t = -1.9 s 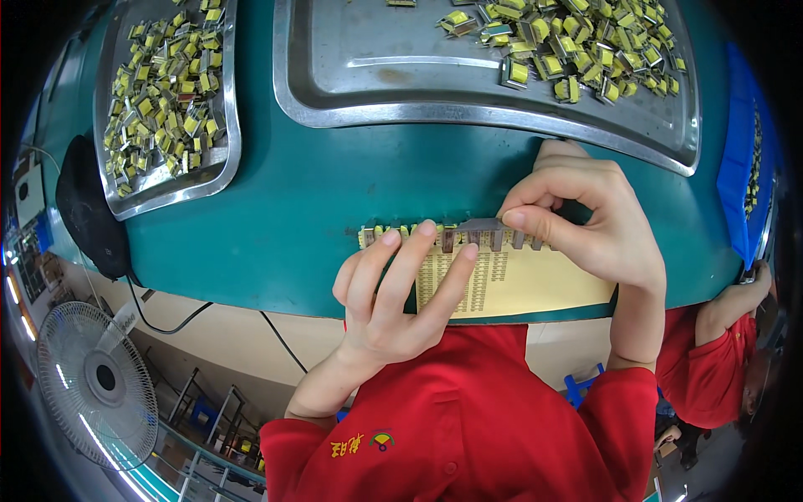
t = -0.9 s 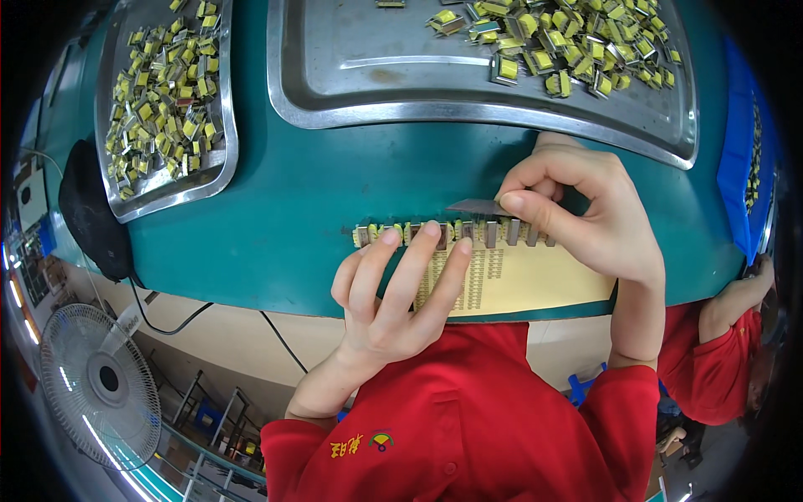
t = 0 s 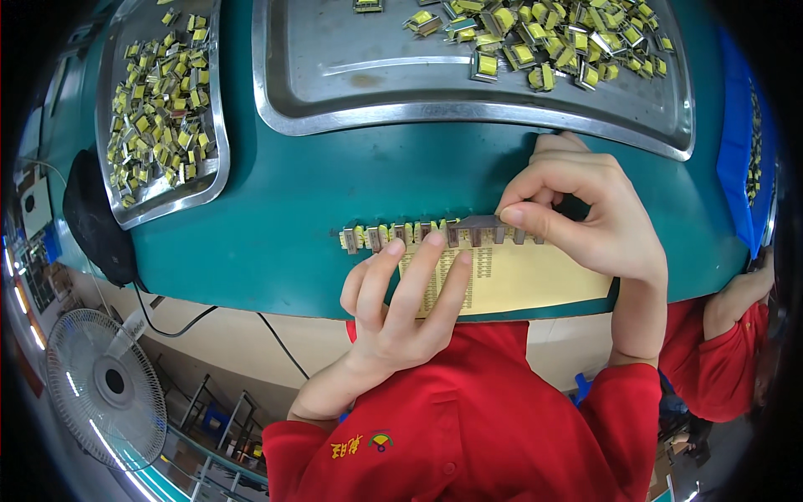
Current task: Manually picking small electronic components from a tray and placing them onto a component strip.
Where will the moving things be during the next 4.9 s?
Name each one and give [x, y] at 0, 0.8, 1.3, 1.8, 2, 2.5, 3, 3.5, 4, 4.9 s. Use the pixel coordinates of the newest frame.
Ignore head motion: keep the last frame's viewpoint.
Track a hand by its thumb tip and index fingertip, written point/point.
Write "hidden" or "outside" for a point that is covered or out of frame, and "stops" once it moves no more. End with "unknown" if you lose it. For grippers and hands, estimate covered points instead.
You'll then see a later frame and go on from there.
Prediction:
small grey metal blade: [484, 221] [480, 222] [479, 213] [504, 213] [499, 217] [495, 218] [495, 217] [543, 217] [533, 225] [530, 226]
left hand: [437, 281]/[460, 256] [444, 272]/[471, 249] [444, 270]/[469, 249] [444, 278]/[469, 247] [451, 278]/[473, 249] [453, 277]/[480, 248] [451, 268]/[486, 244] [463, 265]/[483, 240] [479, 240]/[487, 224] [476, 242]/[488, 226]
right hand: [509, 218]/[517, 209] [505, 219]/[513, 209] [508, 214]/[516, 205] [533, 212]/[539, 203] [527, 218]/[535, 206] [523, 218]/[533, 211] [521, 215]/[531, 207] [568, 218]/[576, 210] [565, 218]/[566, 208] [557, 213]/[558, 214]

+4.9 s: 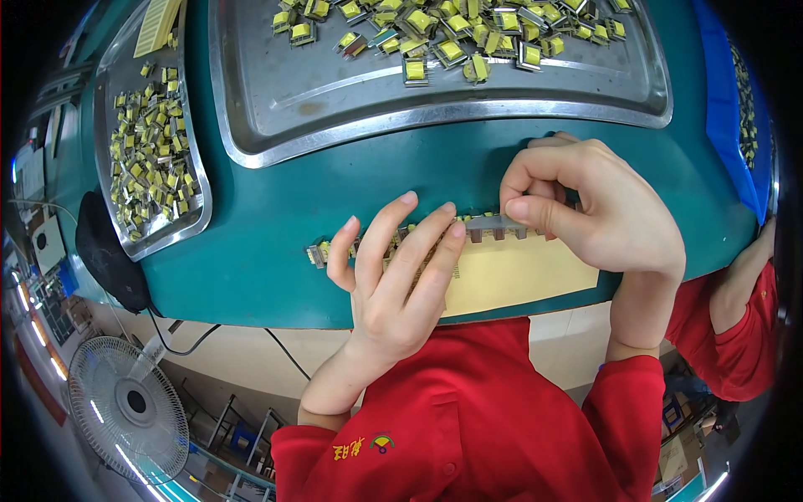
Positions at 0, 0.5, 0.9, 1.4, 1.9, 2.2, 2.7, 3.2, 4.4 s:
small grey metal blade: [494, 222] [515, 218] [512, 223] [509, 222] [507, 221] [507, 200] [509, 217] [488, 287] [474, 276]
left hand: [445, 245]/[452, 227] [450, 245]/[447, 227] [448, 252]/[455, 242] [449, 253]/[458, 244] [445, 255]/[465, 239] [448, 253]/[464, 238] [415, 303]/[425, 288] [439, 300]/[445, 278] [435, 298]/[446, 279]
right hand: [520, 205]/[524, 206] [540, 201]/[547, 198] [539, 211]/[544, 209] [540, 205]/[544, 202] [535, 208]/[542, 206] [536, 188]/[543, 186] [531, 251]/[542, 231] [490, 311]/[497, 293] [477, 297]/[482, 280]

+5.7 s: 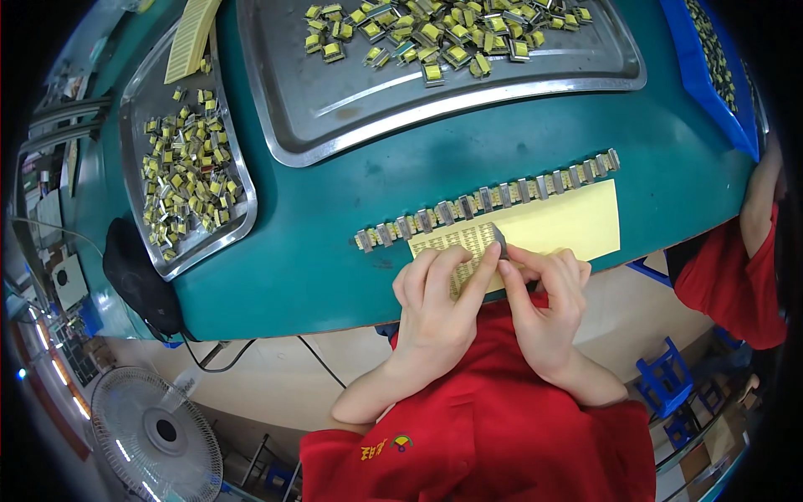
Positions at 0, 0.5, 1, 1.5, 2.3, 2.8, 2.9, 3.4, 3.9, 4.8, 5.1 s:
small grey metal blade: [501, 243] [495, 257] [501, 252] [575, 161] [544, 187] [543, 191] [542, 191] [541, 190] [539, 180] [553, 186] [550, 185]
left hand: [465, 291]/[488, 248] [463, 283]/[473, 250] [464, 283]/[470, 254] [491, 269]/[505, 247] [512, 250]/[513, 218] [517, 249]/[516, 217] [518, 250]/[515, 218] [519, 251]/[515, 213] [522, 251]/[517, 212] unknown
right hand: [507, 266]/[511, 250] [495, 270]/[499, 254] [505, 274]/[507, 262] [592, 173]/[597, 162] [561, 181]/[555, 175] [562, 182]/[560, 178] [562, 183]/[560, 180] [562, 181]/[560, 177] [559, 177]/[556, 173] [568, 177]/[570, 174] [566, 176]/[570, 173]

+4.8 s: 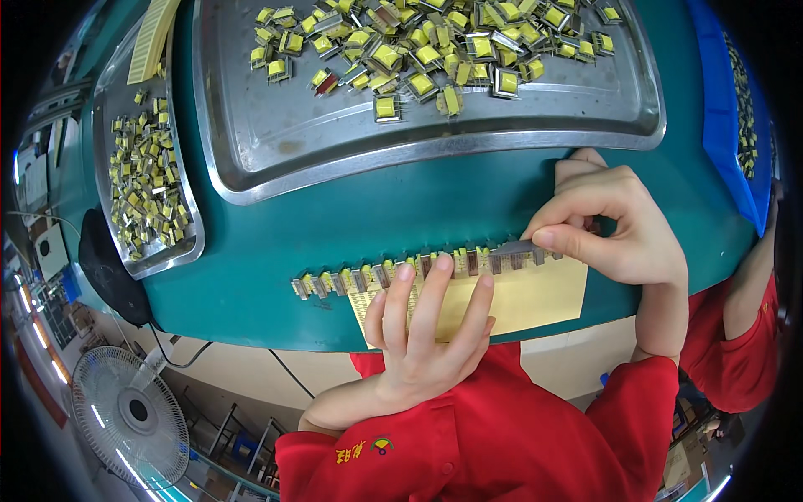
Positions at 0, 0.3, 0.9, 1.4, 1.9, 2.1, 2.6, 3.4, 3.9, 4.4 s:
small grey metal blade: [517, 247] [514, 246] [515, 245] [533, 235] [528, 241] [527, 242] [526, 243] [527, 239] [546, 235] [541, 237]
right hand: [537, 242]/[541, 235] [535, 241]/[541, 235] [536, 239]/[540, 235] [556, 226]/[552, 219] [551, 234]/[552, 224] [550, 236]/[553, 230] [547, 236]/[551, 227] [552, 232]/[552, 222] [568, 226]/[569, 222] [564, 228]/[564, 225]

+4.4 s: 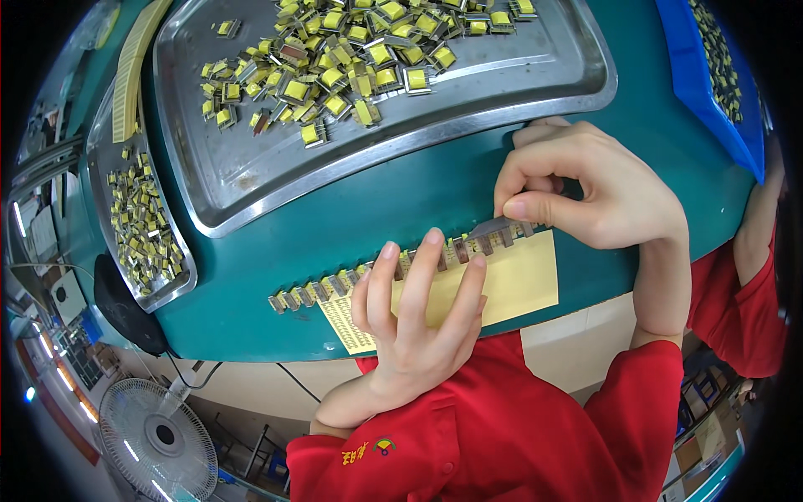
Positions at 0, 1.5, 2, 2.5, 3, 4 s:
small grey metal blade: [494, 226] [502, 216] [505, 219] [504, 220] [503, 220] [519, 208]
right hand: [517, 212]/[519, 209] [531, 201]/[531, 199] [532, 204]/[531, 198] [528, 205]/[529, 199] [528, 206]/[530, 200] [541, 191]/[541, 187]

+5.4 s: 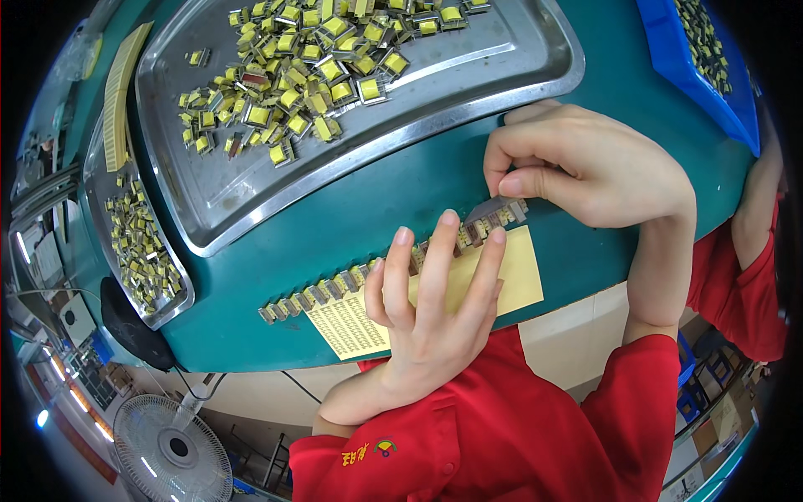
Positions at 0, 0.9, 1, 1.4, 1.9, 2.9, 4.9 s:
small grey metal blade: [489, 206] [523, 192] [524, 194] [523, 192] [521, 195] [540, 189] [533, 182]
left hand: [473, 279]/[492, 238] [486, 236]/[480, 216] [487, 235]/[483, 217] [481, 234]/[482, 217] [482, 234]/[480, 216] [478, 233]/[482, 210] [487, 249]/[510, 217]
right hand: [509, 189]/[513, 183] [544, 178]/[552, 171] [543, 178]/[551, 169] [539, 178]/[550, 168] [539, 177]/[546, 169] [551, 169]/[559, 169] [545, 165]/[558, 159]

